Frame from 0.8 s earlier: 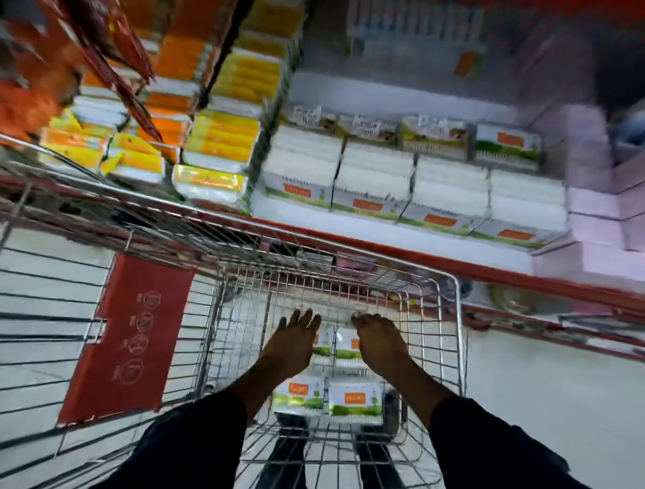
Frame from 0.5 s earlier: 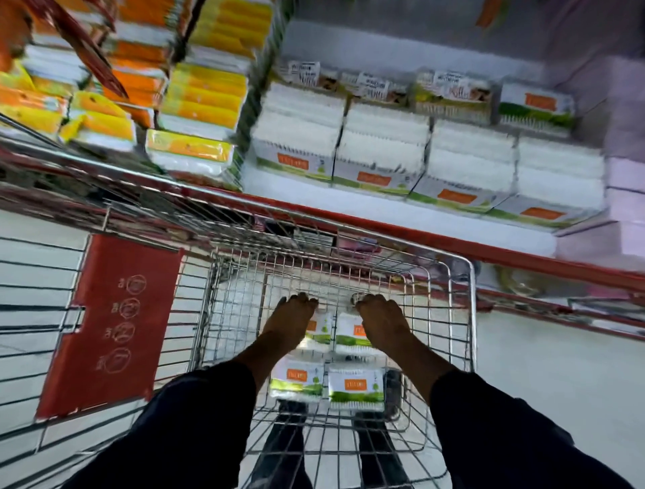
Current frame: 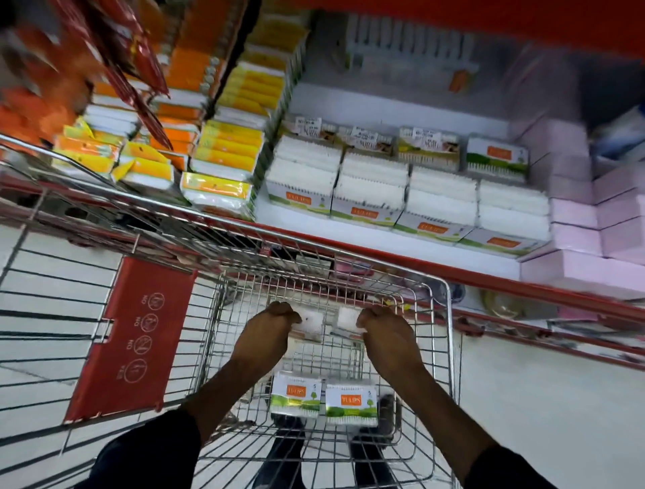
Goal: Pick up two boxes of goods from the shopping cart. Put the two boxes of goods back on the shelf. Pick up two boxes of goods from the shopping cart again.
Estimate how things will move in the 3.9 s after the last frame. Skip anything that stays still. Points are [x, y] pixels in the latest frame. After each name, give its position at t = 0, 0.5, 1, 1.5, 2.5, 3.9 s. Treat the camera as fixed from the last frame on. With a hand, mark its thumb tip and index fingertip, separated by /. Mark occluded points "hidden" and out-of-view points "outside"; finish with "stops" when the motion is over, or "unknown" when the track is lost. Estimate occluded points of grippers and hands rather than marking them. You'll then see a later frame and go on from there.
white and green cotton swab box: [303, 324] [298, 227] [297, 202] [298, 209] [292, 210] [292, 210]
white and green cotton swab box: [353, 323] [376, 233] [358, 213] [352, 220] [359, 221] [359, 221]
white and green cotton swab box: [296, 394] [296, 394] [296, 394] [296, 394] [296, 394] [449, 252]
white and green cotton swab box: [352, 402] [352, 402] [352, 402] [352, 402] [352, 402] [545, 263]
left hand: [278, 332]/[298, 320] [263, 242]/[284, 223] [265, 217]/[289, 200] [267, 221]/[293, 206] [296, 382]/[304, 347] [407, 266]/[431, 248]
right hand: [379, 344]/[362, 328] [398, 266]/[389, 240] [385, 244]/[366, 217] [376, 243]/[359, 220] [349, 396]/[347, 367] [552, 299]/[541, 266]

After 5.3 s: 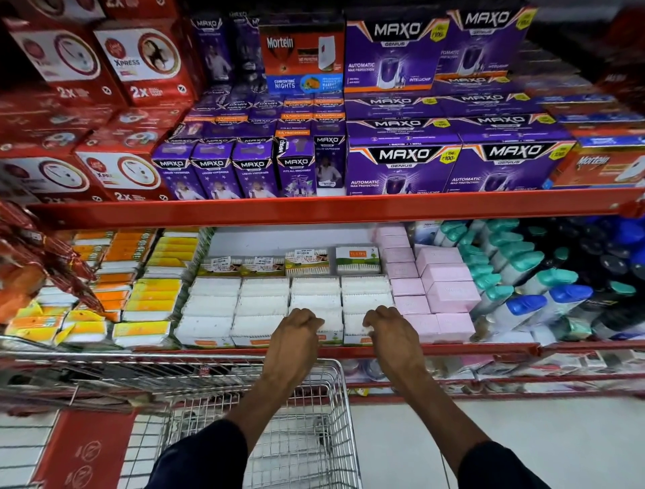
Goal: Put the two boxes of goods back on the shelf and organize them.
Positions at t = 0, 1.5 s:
left hand: [305, 342]/[320, 327] [282, 342]/[284, 320]
right hand: [380, 348]/[367, 329] [340, 327]/[333, 305]

